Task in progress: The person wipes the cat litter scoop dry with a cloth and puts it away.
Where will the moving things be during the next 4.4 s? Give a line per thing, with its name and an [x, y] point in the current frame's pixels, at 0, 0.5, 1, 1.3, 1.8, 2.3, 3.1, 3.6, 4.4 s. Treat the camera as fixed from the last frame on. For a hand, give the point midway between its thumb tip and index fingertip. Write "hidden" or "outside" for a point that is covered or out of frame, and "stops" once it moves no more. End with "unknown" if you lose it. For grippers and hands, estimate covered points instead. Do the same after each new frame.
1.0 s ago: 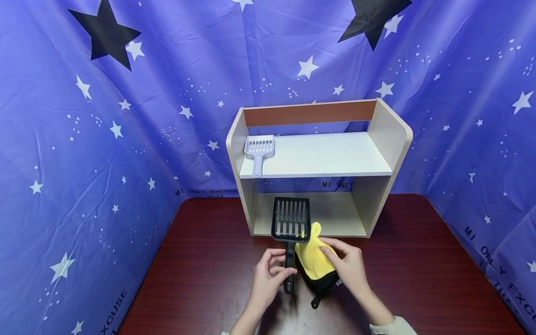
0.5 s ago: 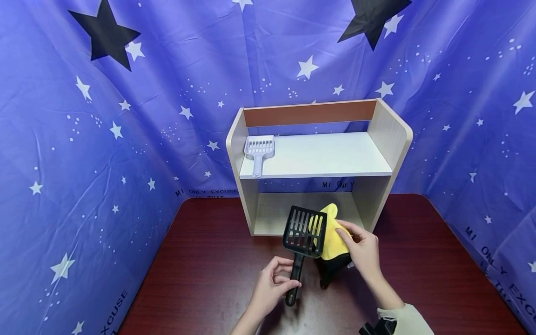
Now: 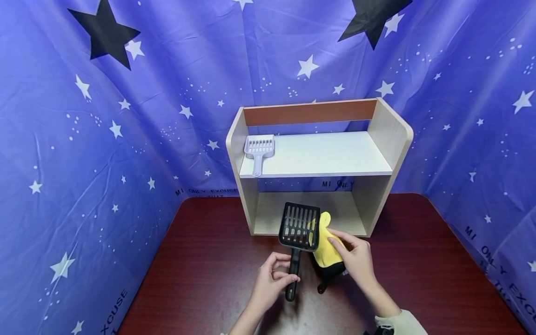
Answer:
black litter scoop: [298, 240] [291, 233] [294, 230] [294, 223] [291, 208] [291, 188] [293, 162] [292, 157] [292, 151]
yellow and black cloth: [328, 249] [315, 263] [309, 275] [310, 277] [313, 273] [314, 273] [315, 274] [317, 274] [343, 267]
left hand: [299, 270] [295, 262] [297, 260] [296, 254] [294, 239] [293, 217] [294, 179] [293, 170] [292, 176]
right hand: [333, 235] [321, 249] [311, 257] [315, 257] [323, 258] [325, 257] [326, 259] [331, 258] [366, 250]

